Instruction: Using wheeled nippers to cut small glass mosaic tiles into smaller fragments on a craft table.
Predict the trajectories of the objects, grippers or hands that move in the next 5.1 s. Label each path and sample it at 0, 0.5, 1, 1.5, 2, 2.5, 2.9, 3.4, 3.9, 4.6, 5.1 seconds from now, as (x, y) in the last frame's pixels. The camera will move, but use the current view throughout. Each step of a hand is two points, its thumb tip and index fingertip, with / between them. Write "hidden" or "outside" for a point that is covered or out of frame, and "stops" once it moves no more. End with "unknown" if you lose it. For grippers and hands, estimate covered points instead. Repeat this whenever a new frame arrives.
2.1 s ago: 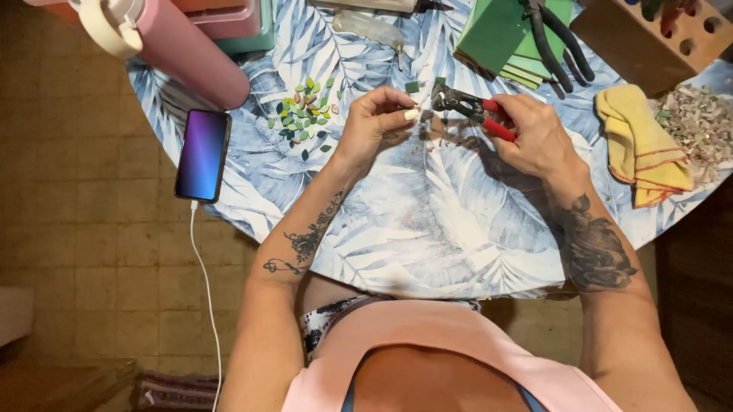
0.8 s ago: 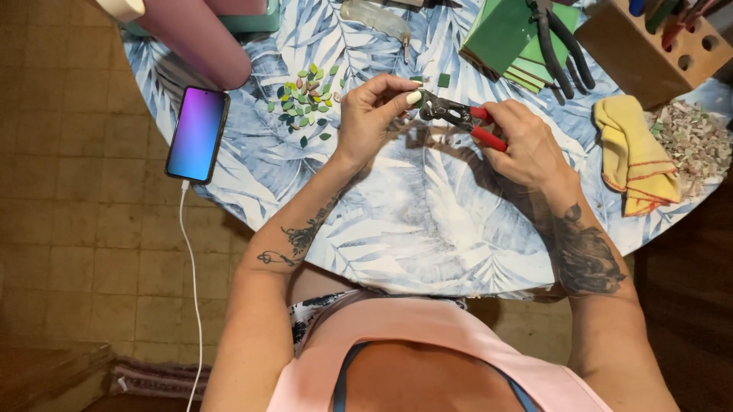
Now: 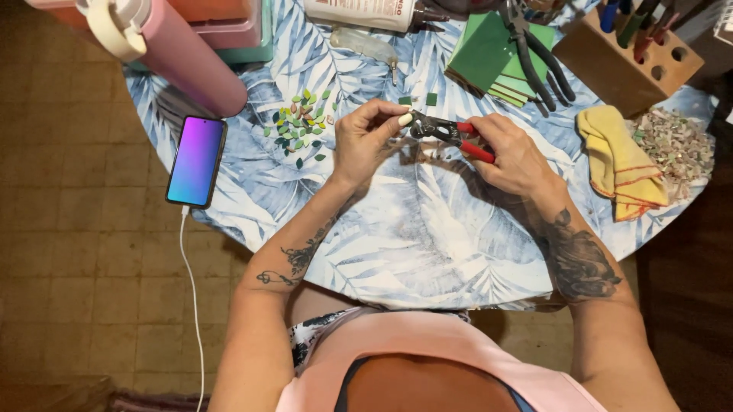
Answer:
small green glass tile: (413, 116) (415, 116) (411, 124) (400, 117) (404, 118) (405, 113) (399, 115) (399, 117) stops
left hand: (408, 119)/(407, 107) (407, 117)/(408, 109) (403, 130)/(406, 134) (395, 120)/(398, 132) (397, 122)/(404, 128) (394, 117)/(404, 124) (389, 117)/(396, 127) (388, 117)/(393, 130) (392, 121)/(394, 133) (395, 120)/(406, 124) (394, 122)/(397, 125)
right hand: (471, 159)/(466, 126) (474, 160)/(471, 129) (476, 161)/(470, 130) (468, 159)/(461, 130) (466, 142)/(467, 132) (463, 149)/(461, 124) (460, 155)/(457, 124) (457, 153)/(452, 124) (460, 151)/(458, 131) (467, 154)/(461, 130) (459, 152)/(456, 130)

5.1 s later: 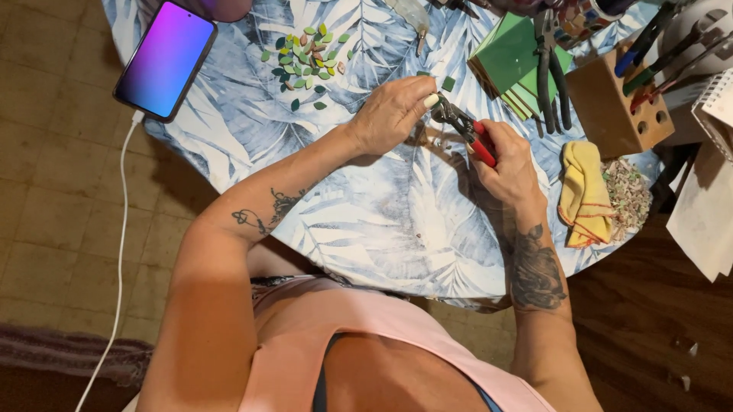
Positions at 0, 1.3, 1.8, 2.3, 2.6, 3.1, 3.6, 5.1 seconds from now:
small green glass tile: (440, 98) (433, 111) (438, 103) (438, 106) (436, 109) (438, 109) (440, 106) (436, 113)
left hand: (430, 99)/(428, 102) (418, 115)/(407, 115) (423, 107)/(435, 108) (422, 107)/(436, 108) (424, 112)/(416, 118) (428, 108)/(421, 113) (431, 108)/(424, 115) (431, 104)/(414, 118)
right hand: (473, 150)/(476, 127) (473, 160)/(471, 129) (474, 156)/(473, 133) (476, 156)/(476, 128) (478, 160)/(475, 125) (479, 157)/(479, 129) (481, 149)/(483, 146) (474, 160)/(473, 135)

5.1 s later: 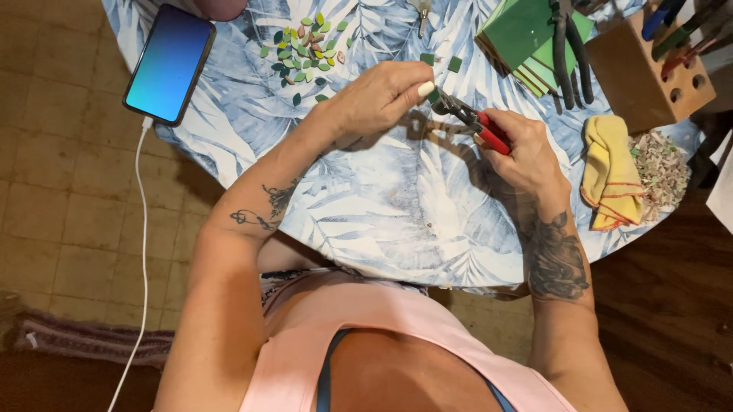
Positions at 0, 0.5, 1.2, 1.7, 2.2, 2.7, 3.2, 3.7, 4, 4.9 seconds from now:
small green glass tile: (434, 95) (439, 92) (435, 91) (434, 98) (438, 96) (435, 93) (434, 107) (449, 88) (448, 89) (439, 96)
left hand: (427, 86)/(412, 102) (429, 93)/(421, 98) (428, 89)/(413, 100) (422, 100)/(410, 104) (422, 98)/(416, 103) (428, 93)/(408, 103) (425, 106)/(404, 112) (441, 89)/(432, 100) (441, 89)/(432, 102) (419, 102)/(415, 105)

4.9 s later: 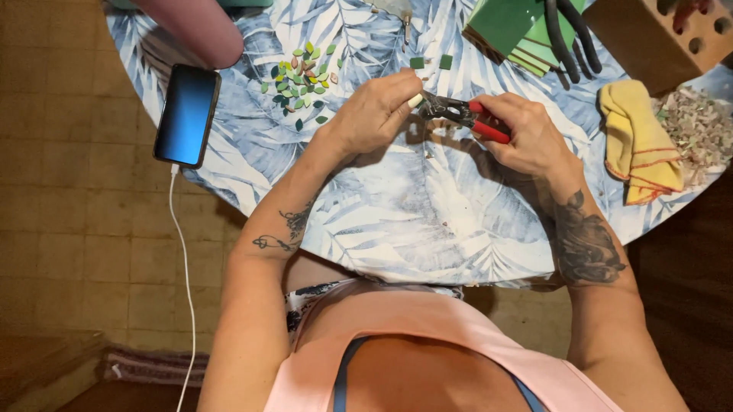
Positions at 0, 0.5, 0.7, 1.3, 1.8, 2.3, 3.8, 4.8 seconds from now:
left hand: (405, 105)/(401, 108) (420, 92)/(415, 103) (418, 91)/(413, 104) (421, 93)/(413, 106) (415, 90)/(408, 105) (413, 93)/(406, 107) (413, 93)/(416, 105) (415, 94)/(417, 106)

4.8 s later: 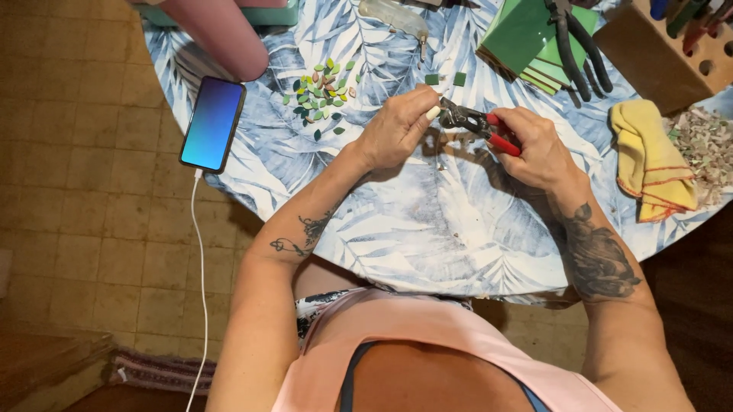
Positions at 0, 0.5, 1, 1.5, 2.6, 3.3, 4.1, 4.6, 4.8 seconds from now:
small green glass tile: (441, 104) (440, 102) (440, 111) (436, 109) (430, 123) (441, 102) stops
left hand: (431, 108)/(433, 120) (430, 105)/(435, 119) (435, 105)/(431, 122) (433, 99)/(417, 115) (429, 109)/(419, 126) (435, 104)/(429, 118) stops
right hand: (494, 147)/(490, 116) (494, 140)/(491, 121) (497, 143)/(496, 116) (493, 146)/(489, 116) (484, 152)/(480, 125) (491, 150)/(491, 113) (494, 148)/(487, 117) (492, 152)/(490, 120) (492, 150)/(492, 133)

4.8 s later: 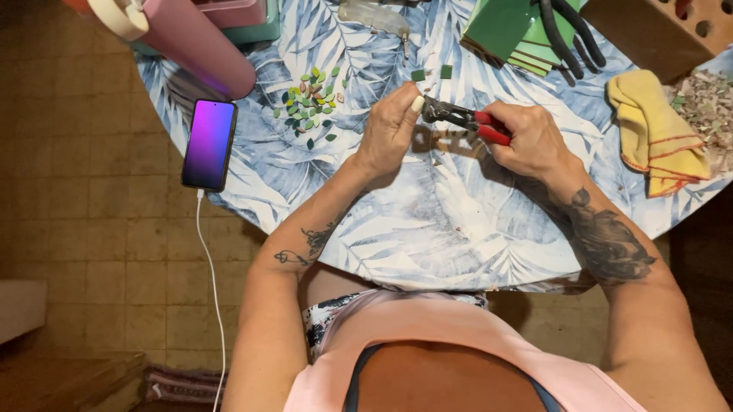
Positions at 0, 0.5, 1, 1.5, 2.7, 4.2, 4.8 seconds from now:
red-handled wheeled nippers: (466, 119) (461, 116) (465, 117) (464, 121) (468, 117) (491, 86) (496, 106)
small green glass tile: (421, 97) (421, 96) (423, 98) (423, 105) (424, 98) (439, 106) (469, 126)
left hand: (414, 101)/(416, 119) (415, 99)/(414, 117) (415, 101)/(415, 117) (417, 107)/(407, 121) (418, 102)/(417, 118) (435, 114)/(437, 123) (469, 148)/(472, 133)
right hand: (484, 139)/(482, 122) (480, 141)/(474, 108) (483, 136)/(477, 113) (487, 138)/(476, 109) (486, 138)/(479, 108) (487, 120)/(481, 113) (470, 132)/(488, 99)

